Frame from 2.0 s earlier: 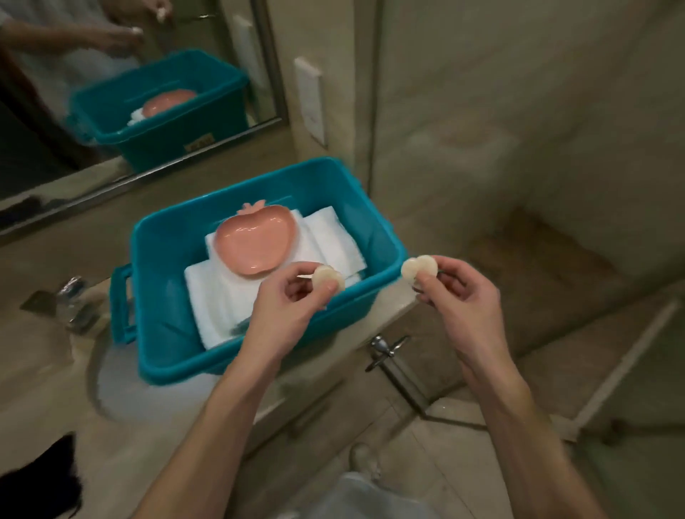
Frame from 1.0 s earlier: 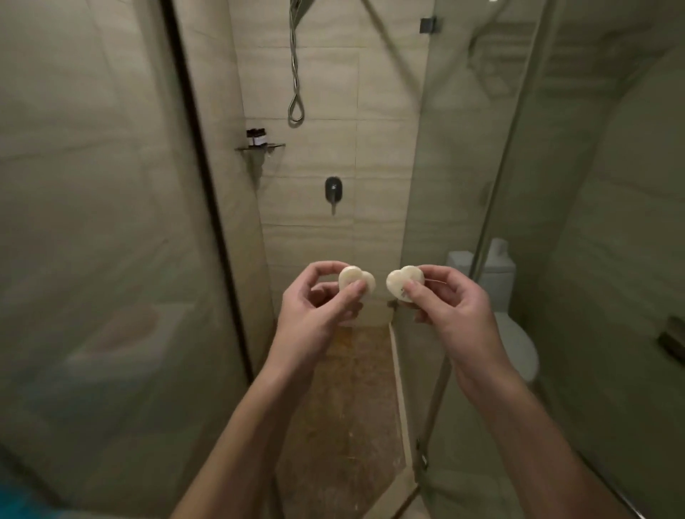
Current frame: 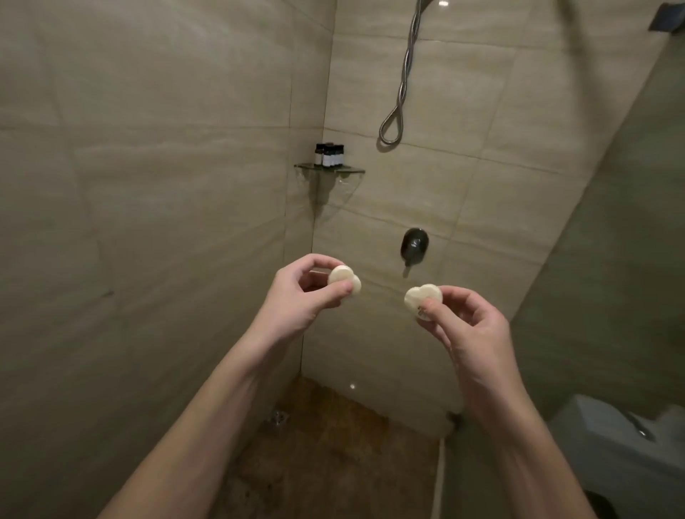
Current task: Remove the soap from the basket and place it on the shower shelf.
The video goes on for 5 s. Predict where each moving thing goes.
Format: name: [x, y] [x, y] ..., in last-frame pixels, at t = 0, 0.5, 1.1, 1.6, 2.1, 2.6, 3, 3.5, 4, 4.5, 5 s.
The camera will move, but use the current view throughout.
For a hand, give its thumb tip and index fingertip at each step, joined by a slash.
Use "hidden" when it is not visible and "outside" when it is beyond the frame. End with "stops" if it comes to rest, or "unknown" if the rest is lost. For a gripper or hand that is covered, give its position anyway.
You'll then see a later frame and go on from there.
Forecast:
heart-shaped cream soap: [345, 280] [346, 183] [350, 168] [349, 166] [351, 166] [351, 168] [349, 168] [347, 167] [344, 166] [344, 166] hidden
heart-shaped cream soap: [423, 300] [395, 198] [380, 175] [364, 171] [360, 168] [359, 170] [356, 169] [355, 168] [355, 167] [355, 167] hidden
left hand: [349, 285]/[344, 274] [351, 180]/[348, 174] [357, 165]/[354, 161] [355, 163]/[352, 158] [355, 160]/[351, 160] [352, 164]/[350, 164] [344, 162]/[347, 163] [345, 165]/[346, 165] [359, 188]/[359, 187] [342, 277]/[339, 278] [344, 335]/[339, 338]
right hand: [424, 301]/[428, 292] [396, 193]/[399, 188] [382, 170]/[385, 166] [366, 168]/[367, 162] [359, 162]/[362, 162] [361, 162]/[363, 162] [356, 162]/[357, 163] [356, 162]/[357, 163] [366, 184]/[364, 184] [370, 277]/[367, 278] [415, 359]/[411, 360]

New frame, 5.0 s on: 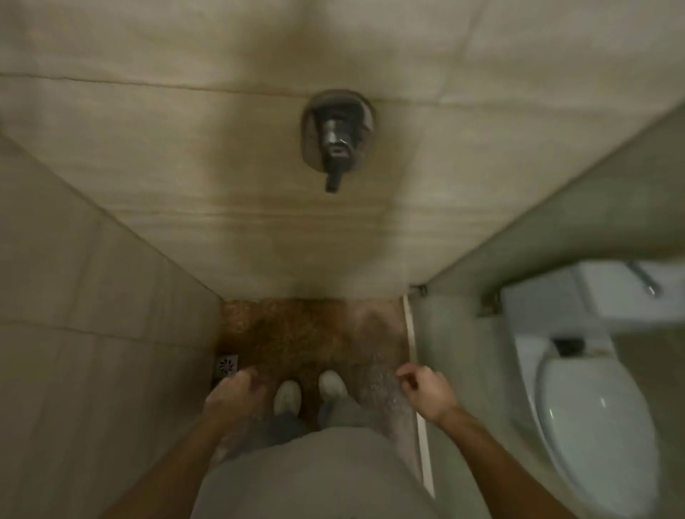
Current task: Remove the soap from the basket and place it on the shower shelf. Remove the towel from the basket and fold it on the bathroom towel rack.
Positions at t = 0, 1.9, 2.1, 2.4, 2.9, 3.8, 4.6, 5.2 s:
right hand: [404, 384]/[395, 378] outside outside outside outside unknown

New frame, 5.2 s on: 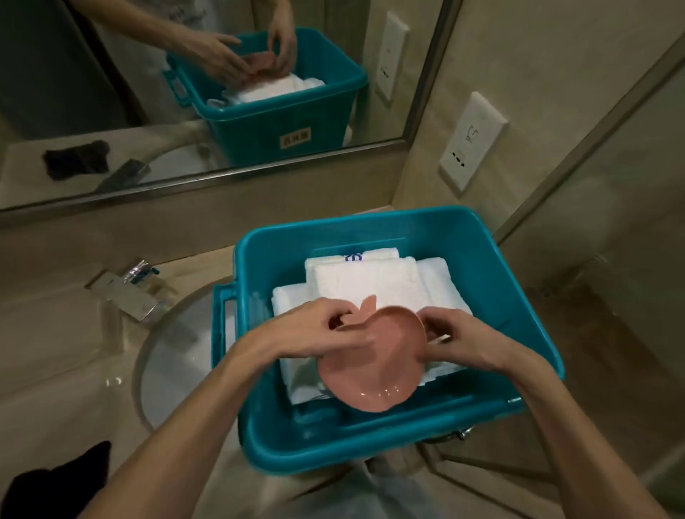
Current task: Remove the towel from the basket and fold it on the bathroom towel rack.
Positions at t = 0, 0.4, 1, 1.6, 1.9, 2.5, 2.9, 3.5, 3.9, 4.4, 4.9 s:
pink apple-shaped dish: [375, 358] [375, 385] [341, 408] [341, 408] [341, 408] [341, 408] hidden hidden hidden hidden hidden
plain white folded towel: [369, 291] [369, 291] [372, 323] [367, 321] [369, 325] [397, 324] [516, 349] hidden hidden hidden hidden
left hand: [378, 334]/[357, 339] [370, 325]/[370, 359] [333, 295]/[313, 287] [333, 299]/[321, 304] [338, 303]/[327, 315] [346, 306]/[340, 309] [458, 304]/[458, 284] unknown
right hand: [416, 358]/[410, 339] [415, 272]/[414, 277] [397, 283]/[412, 280] [405, 283]/[410, 274] [405, 296]/[405, 286] [448, 322]/[446, 296] [642, 422]/[668, 393] unknown

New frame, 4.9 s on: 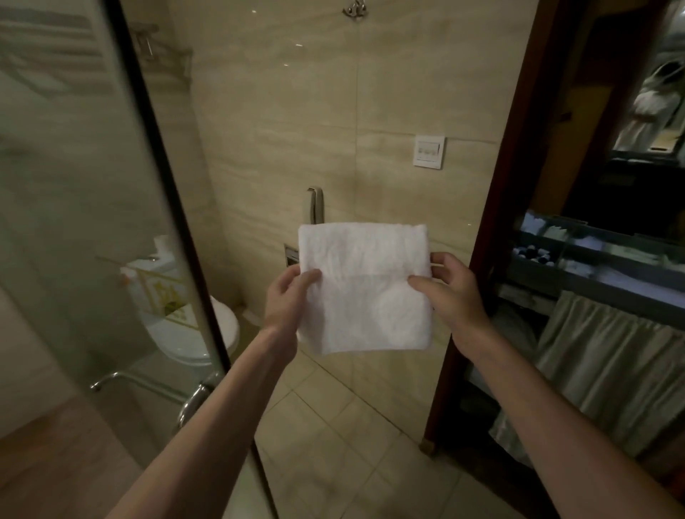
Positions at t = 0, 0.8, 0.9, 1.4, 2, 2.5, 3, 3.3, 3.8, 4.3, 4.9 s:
plain white folded towel: [365, 287] [274, 239] [263, 238] [207, 222] [154, 179] [118, 117] [64, 52] [28, 17] outside outside outside
left hand: [319, 271]/[322, 270] [237, 245]/[235, 246] [230, 242]/[223, 244] [176, 228]/[172, 227] [126, 183]/[124, 181] [88, 119]/[86, 118] [23, 38]/[16, 37] outside outside outside outside
right hand: [411, 277]/[418, 261] [291, 224]/[288, 215] [279, 225]/[276, 216] [223, 209]/[220, 201] [172, 172]/[171, 164] [135, 113]/[133, 106] [80, 41]/[81, 30] [46, 7]/outside outside outside outside

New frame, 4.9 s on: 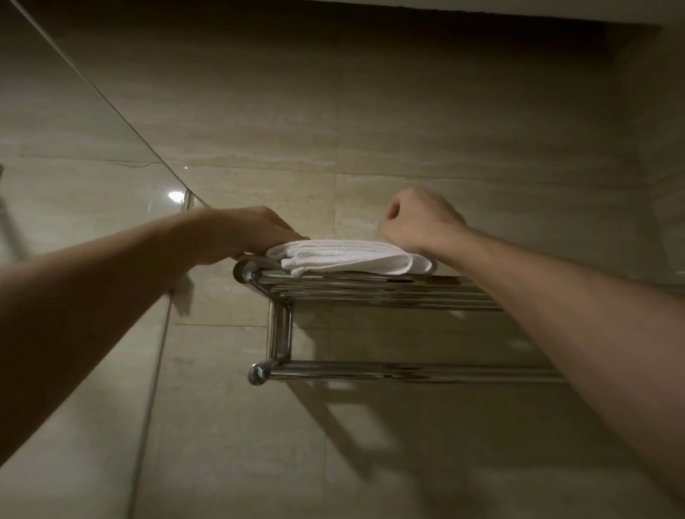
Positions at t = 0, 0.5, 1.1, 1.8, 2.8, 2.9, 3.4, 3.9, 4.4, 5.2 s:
plain white folded towel: [348, 257] [342, 259] [367, 254] hidden hidden hidden hidden hidden hidden hidden
left hand: [306, 245]/[300, 257] [325, 233]/[315, 248] [375, 313]/[355, 267] unknown
right hand: [391, 228]/[388, 239] [356, 236]/[392, 256] [444, 319]/[438, 284] unknown

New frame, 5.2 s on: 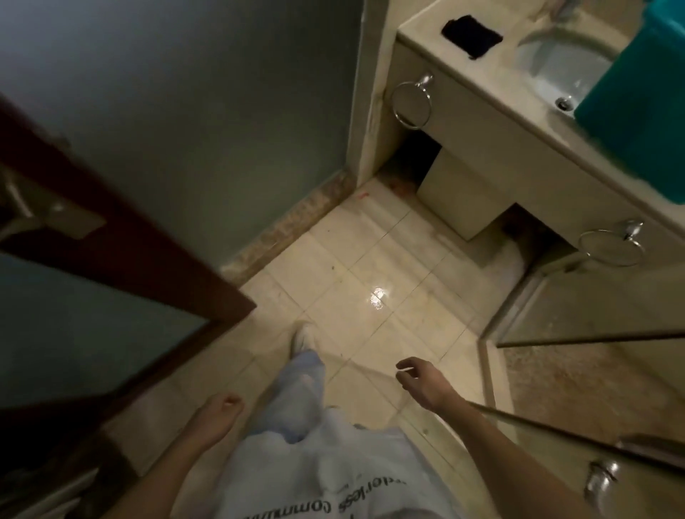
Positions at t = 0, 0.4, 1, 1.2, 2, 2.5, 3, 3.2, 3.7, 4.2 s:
left hand: [240, 410]/[244, 411] [290, 255]/[291, 262] [402, 173]/[400, 177] [441, 147]/[444, 149] outside outside outside outside outside outside
right hand: [398, 375]/[397, 371] [426, 340]/[428, 344] [569, 228]/[564, 231] [662, 166]/[660, 164] outside outside outside outside outside outside

